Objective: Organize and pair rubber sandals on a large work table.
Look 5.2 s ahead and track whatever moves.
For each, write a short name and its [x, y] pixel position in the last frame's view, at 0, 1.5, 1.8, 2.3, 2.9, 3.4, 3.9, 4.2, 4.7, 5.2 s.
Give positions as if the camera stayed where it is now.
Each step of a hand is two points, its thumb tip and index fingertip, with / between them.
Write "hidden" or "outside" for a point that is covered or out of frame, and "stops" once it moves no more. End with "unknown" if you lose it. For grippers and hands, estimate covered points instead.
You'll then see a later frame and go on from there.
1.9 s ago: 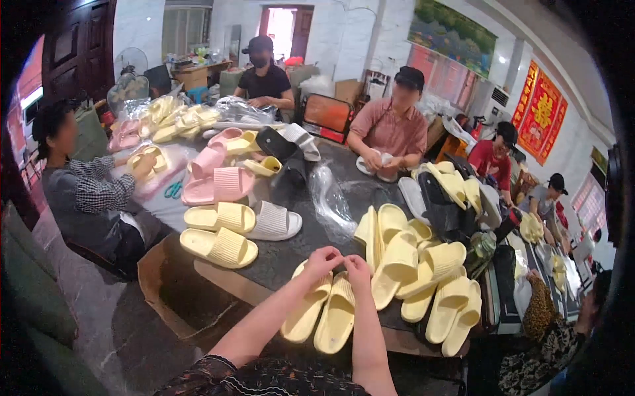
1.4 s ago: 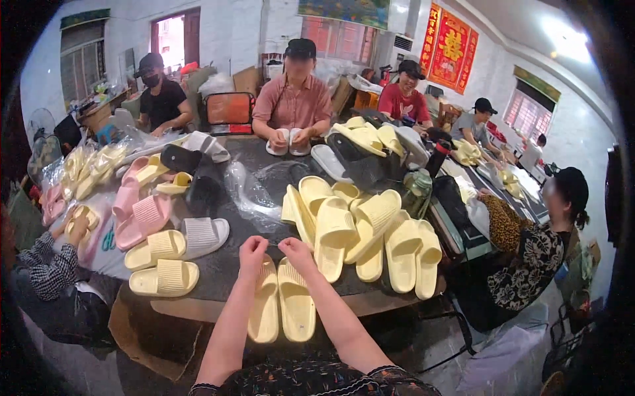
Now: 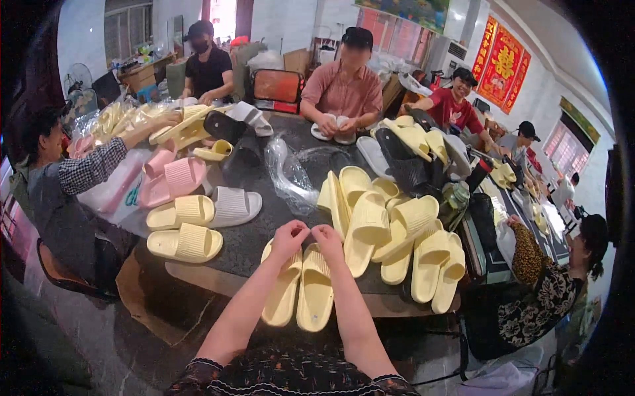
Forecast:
left hand: [303, 226]/[302, 226] [301, 227]/[300, 228] [300, 228]/[300, 228] [295, 228]/[295, 228] [293, 224]/[293, 224] [290, 225]/[290, 225] [296, 232]/[296, 233] [303, 228]/[301, 228] [288, 218]/[287, 221] [277, 216]/[277, 218]
right hand: [312, 230]/[311, 231] [310, 229]/[309, 230] [310, 229]/[309, 231] [308, 232]/[307, 233] [306, 231]/[304, 233] [307, 230]/[307, 232] [305, 230]/[305, 231] [312, 229]/[311, 230] [309, 229]/[312, 226] [288, 280]/[306, 280]

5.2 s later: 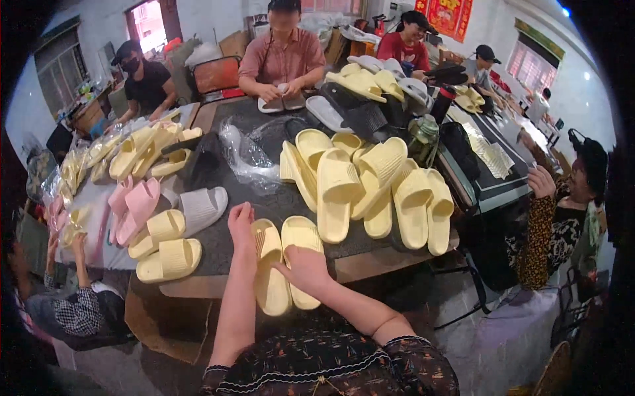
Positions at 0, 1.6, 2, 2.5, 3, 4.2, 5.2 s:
pair of yellow sandals: [286, 263] [419, 183] [483, 176] stops
pair of yellow sandals: [164, 247] [164, 247] [165, 248] [242, 285] [281, 272] stops
left hand: [247, 203]/[248, 205] [176, 274]/[168, 265] [166, 268]/[152, 240] [238, 286]/[230, 284] [286, 281]/[273, 268] [260, 207]/[259, 205] [270, 215]/[273, 215]
right hand: [274, 264]/[292, 259] [441, 166]/[445, 162] [375, 218]/[375, 214] [294, 267]/[293, 259] [305, 260]/[294, 245] [274, 213]/[274, 208] [277, 216]/[278, 217]

